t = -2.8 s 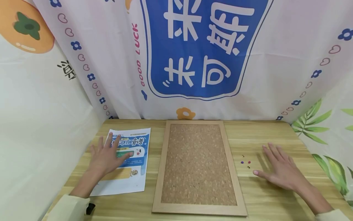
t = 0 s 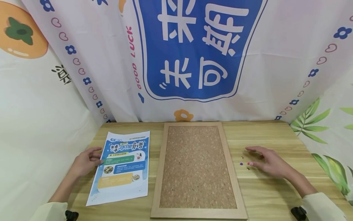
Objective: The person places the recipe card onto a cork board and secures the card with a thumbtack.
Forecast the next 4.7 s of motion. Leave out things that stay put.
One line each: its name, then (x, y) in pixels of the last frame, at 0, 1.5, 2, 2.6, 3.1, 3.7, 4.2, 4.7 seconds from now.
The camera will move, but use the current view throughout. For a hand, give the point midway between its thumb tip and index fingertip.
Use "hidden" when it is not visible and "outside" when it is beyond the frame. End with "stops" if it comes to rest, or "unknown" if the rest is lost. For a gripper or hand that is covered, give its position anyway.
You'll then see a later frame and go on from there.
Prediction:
blue and white recipe card: (122, 166) (119, 156) (129, 156) (154, 157) (167, 158) (181, 156) (188, 162) (192, 162)
left hand: (97, 154) (95, 144) (104, 142) (128, 141) (141, 142) (154, 143) (162, 147) (165, 147)
right hand: (242, 155) (237, 155) (236, 155) (236, 157) (236, 157) (236, 157) (235, 155) (231, 153)

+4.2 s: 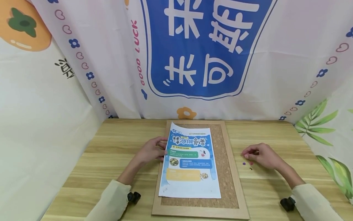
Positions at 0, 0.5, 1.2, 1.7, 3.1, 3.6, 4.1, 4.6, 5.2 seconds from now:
blue and white recipe card: (190, 160) (195, 160) (197, 160) stops
pink thumbtack: (247, 156) (242, 154) (233, 150) (228, 148) (213, 146) (209, 142) (203, 137) (198, 136) (194, 133)
left hand: (164, 145) (167, 145) (170, 146) (172, 148) stops
right hand: (238, 155) (234, 153) (225, 149) (220, 148) (206, 145) (202, 141) (196, 137) (192, 135) (187, 132)

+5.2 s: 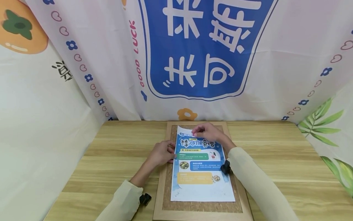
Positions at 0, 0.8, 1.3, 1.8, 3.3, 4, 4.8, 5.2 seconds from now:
pink thumbtack: (195, 134) (193, 132) (191, 131) (189, 131) (186, 131) stops
right hand: (188, 133) (186, 131) (184, 130) (183, 130) stops

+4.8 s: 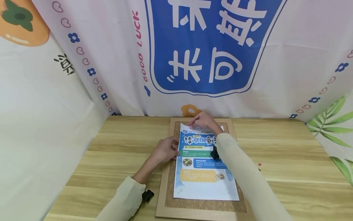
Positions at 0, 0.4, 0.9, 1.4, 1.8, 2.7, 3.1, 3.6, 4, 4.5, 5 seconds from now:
right hand: (185, 126) (185, 125) (184, 125) (187, 126) (193, 127) (210, 130) (219, 133) (229, 140) (236, 147) (243, 153) (246, 159)

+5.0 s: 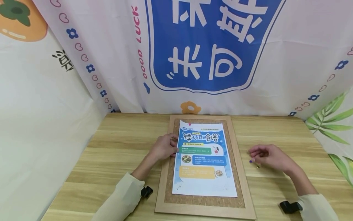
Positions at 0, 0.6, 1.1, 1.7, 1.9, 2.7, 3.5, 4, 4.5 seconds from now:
purple thumbtack: (251, 161) (251, 161) (250, 162) (250, 161) (250, 162) (250, 159) (242, 152) (236, 148) (231, 144)
right hand: (245, 156) (245, 162) (244, 162) (244, 162) (244, 162) (242, 158) (235, 150) (230, 147) (225, 143)

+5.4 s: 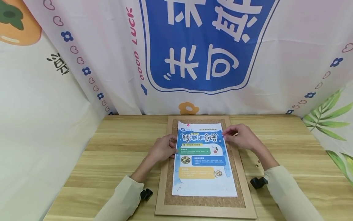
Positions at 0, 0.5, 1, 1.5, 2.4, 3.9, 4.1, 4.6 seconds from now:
purple thumbtack: (225, 138) (223, 135) (221, 133) (219, 132) (215, 129) (210, 126) stops
right hand: (218, 136) (217, 134) (214, 132) (213, 131) (209, 128) (204, 126) stops

